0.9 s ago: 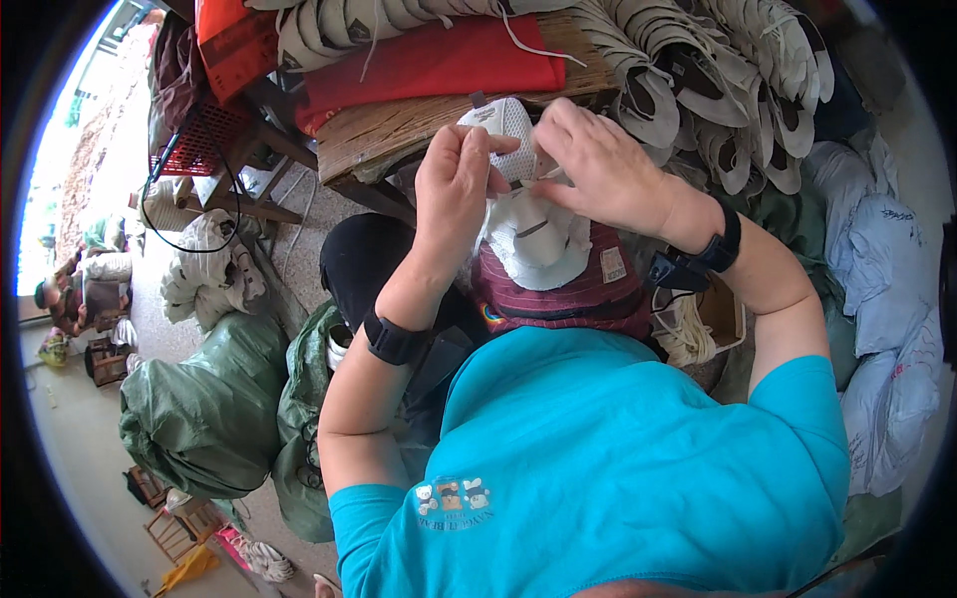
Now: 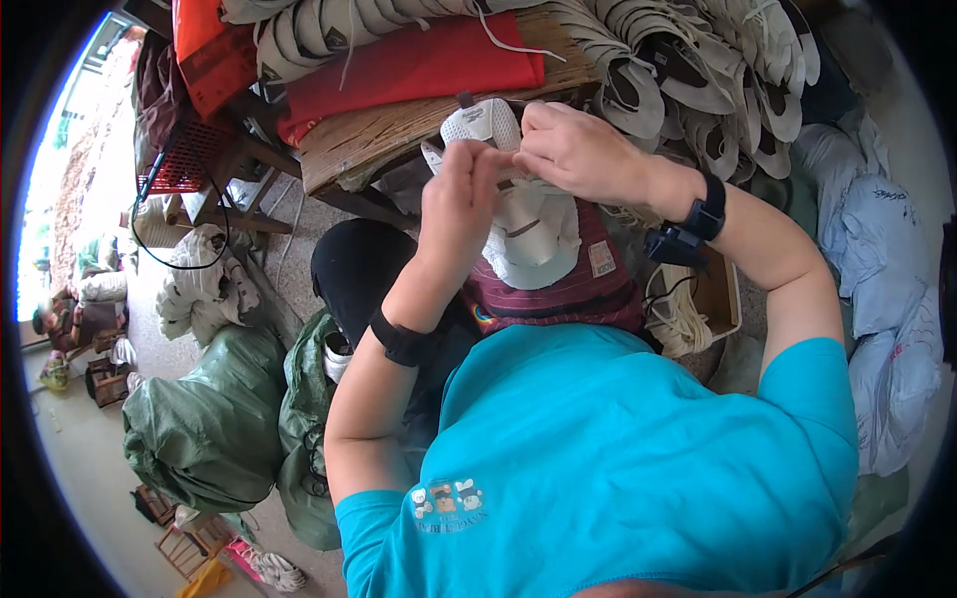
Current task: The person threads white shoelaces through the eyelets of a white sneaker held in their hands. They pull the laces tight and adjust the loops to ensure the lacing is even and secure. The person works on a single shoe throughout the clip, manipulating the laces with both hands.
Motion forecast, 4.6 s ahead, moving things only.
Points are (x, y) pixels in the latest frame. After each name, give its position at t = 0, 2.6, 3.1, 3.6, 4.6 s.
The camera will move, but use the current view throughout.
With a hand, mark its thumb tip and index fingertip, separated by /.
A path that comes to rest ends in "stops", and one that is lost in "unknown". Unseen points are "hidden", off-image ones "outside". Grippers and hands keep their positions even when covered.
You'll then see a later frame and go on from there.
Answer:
white sneaker upper: (517, 206) (508, 197) (496, 239) (502, 211) (491, 193)
white shoelace: (510, 173) (499, 175) (494, 197) (469, 144) (441, 143)
left hand: (492, 158)/(490, 162) (463, 296)/(466, 283) (460, 169)/(496, 159) (382, 93)/(441, 97) (340, 89)/(389, 76)

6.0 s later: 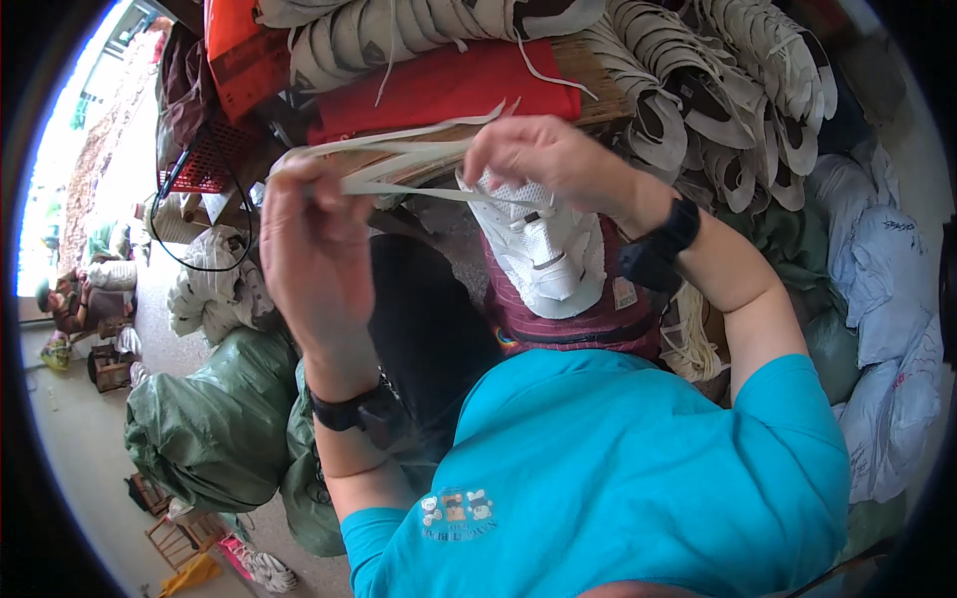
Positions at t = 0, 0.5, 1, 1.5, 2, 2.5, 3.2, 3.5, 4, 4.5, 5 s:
white sneaker upper: (538, 232) (539, 221) (541, 227) (534, 226) (537, 226) (538, 225) (540, 227) (540, 224) (536, 228) (555, 224) (556, 243)
white shoelace: (441, 190) (530, 210) (532, 220) (532, 217) (536, 226) (535, 225) (534, 222) (537, 220) (528, 218) (541, 210) (507, 164)
left hand: (279, 184)/(312, 170) (225, 260)/(229, 270) (250, 259)/(262, 246) (477, 218)/(492, 224) (490, 231)/(505, 251) (498, 234)/(505, 255) (487, 236)/(485, 207) (499, 229)/(484, 212) (502, 202)/(495, 214) (491, 109)/(499, 114) (531, 182)/(544, 182)
right hand: (482, 153)/(468, 175) (743, 88)/(734, 90) (749, 154)/(746, 158) (580, 203)/(583, 207) (580, 205)/(593, 207) (573, 219)/(581, 210) (577, 204)/(565, 180) (566, 207)/(570, 185) (533, 181)/(546, 176) (534, 177)/(537, 170) (513, 128)/(498, 132)

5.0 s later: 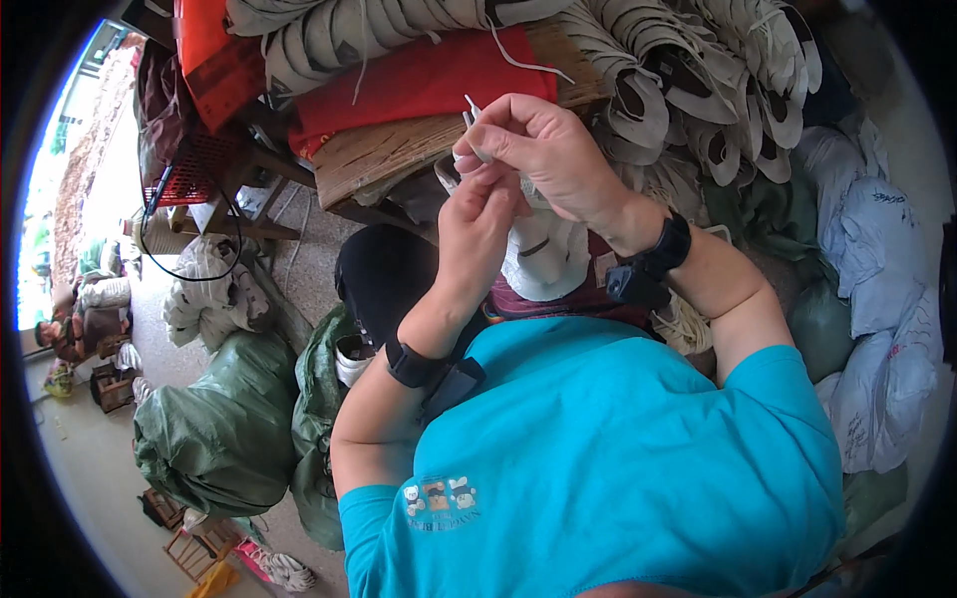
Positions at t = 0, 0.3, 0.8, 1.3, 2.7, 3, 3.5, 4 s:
white sneaker upper: (538, 232) (522, 213) stops
white shoelace: (486, 157) (507, 187) (508, 193) (505, 193) (514, 193) (516, 192) (508, 196) (505, 191)
left hand: (510, 173)/(524, 171) (318, 199)/(321, 213) (484, 238)/(475, 192) (492, 226)/(487, 210) (472, 205)/(456, 220) (482, 218)/(471, 227) (470, 211)/(458, 210) (406, 196)/(398, 192)
right hand: (488, 122)/(474, 127) (705, 27)/(695, 13) (558, 221)/(535, 188) (530, 191)/(526, 170) (519, 170)/(517, 164) (563, 132)/(554, 134) (546, 187)/(544, 175) (534, 165)/(539, 154)

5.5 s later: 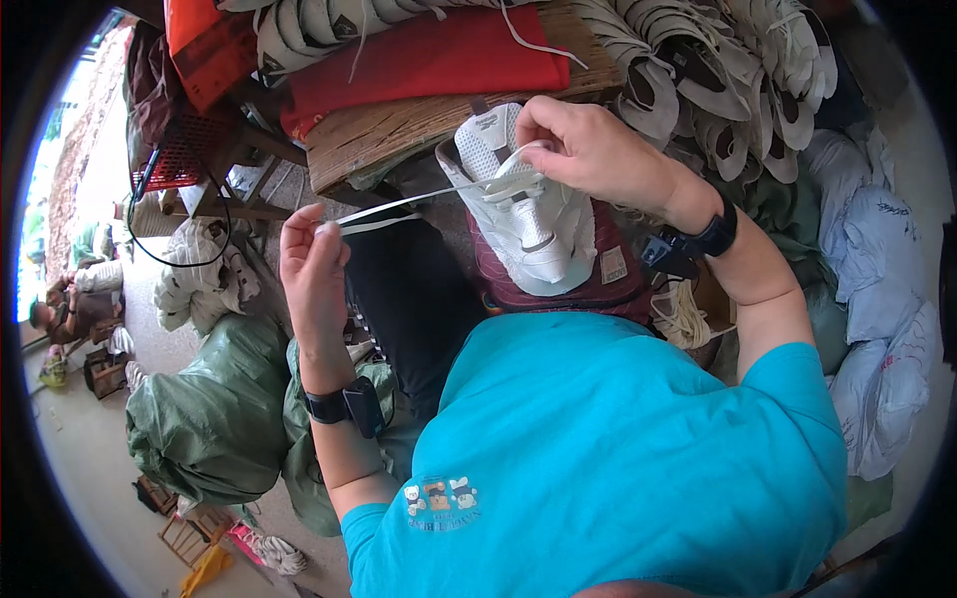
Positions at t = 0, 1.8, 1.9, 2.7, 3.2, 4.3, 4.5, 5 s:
left hand: (326, 219)/(319, 203) (439, 188)/(453, 186) (449, 190)/(462, 189) (466, 192)/(457, 175) (479, 181)/(467, 181) (494, 172)/(486, 156) stops
right hand: (530, 163)/(525, 139) (567, 159)/(568, 165) (567, 160)/(569, 167) (569, 159)/(552, 137) (547, 159)/(559, 154) (528, 145)/(529, 138) (522, 144)/(518, 128) (533, 144)/(526, 130)

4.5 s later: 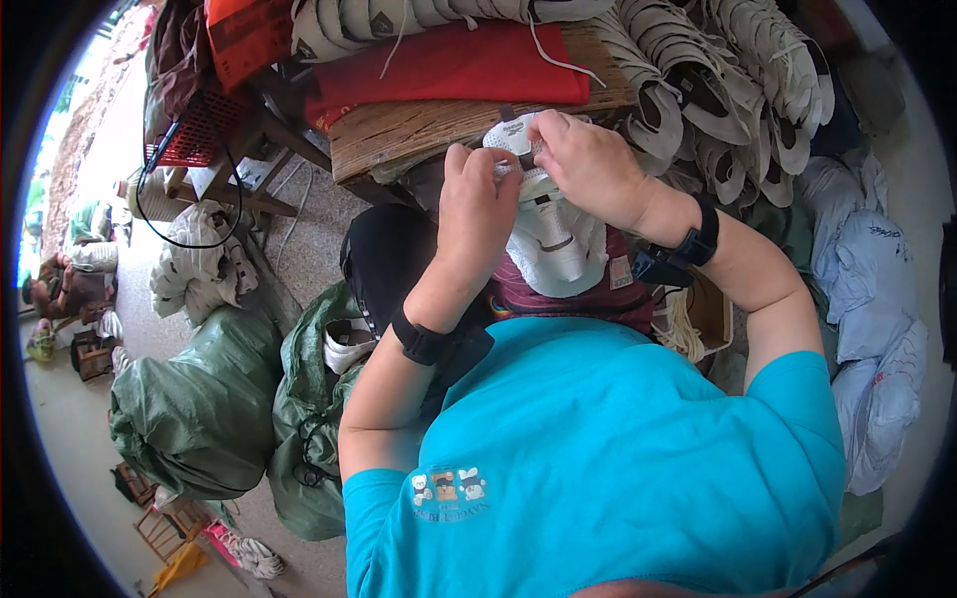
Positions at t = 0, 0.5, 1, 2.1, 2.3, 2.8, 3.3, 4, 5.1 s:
left hand: (515, 175)/(507, 162) (515, 173)/(505, 162) (500, 171)/(495, 165) (505, 177)/(501, 170) (517, 179)/(515, 172) (500, 172)/(495, 164) (498, 159)/(500, 154) (332, 167)/(326, 165) (494, 187)/(480, 192)
right hand: (543, 152)/(541, 136) (553, 153)/(547, 139) (535, 152)/(521, 135) (558, 260)/(548, 257) (553, 263)/(541, 258) (559, 150)/(558, 138) (555, 142)/(555, 132) (749, 68)/(748, 76) (596, 121)/(586, 118)

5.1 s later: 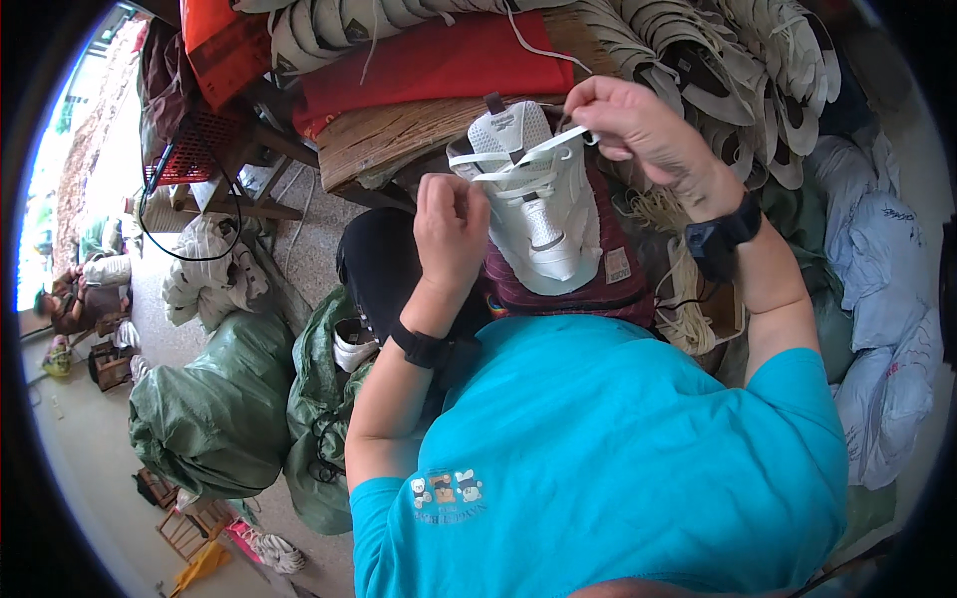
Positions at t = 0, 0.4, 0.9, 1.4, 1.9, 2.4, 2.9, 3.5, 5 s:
left hand: (480, 186)/(465, 193) (471, 183)/(446, 170) (470, 175)/(457, 162) (435, 168)/(425, 166) (416, 177)/(413, 170) (417, 236)/(423, 220) (418, 223)/(423, 203) (412, 141)/(428, 133) (273, 254)/(274, 239)
right hand: (577, 111)/(568, 109) (574, 122)/(564, 96) (575, 185)/(583, 171) (570, 176)/(572, 166) (544, 144)/(543, 128) (555, 125)/(575, 148) (543, 148)/(551, 131) (533, 143)/(553, 135) (645, 169)/(637, 174)

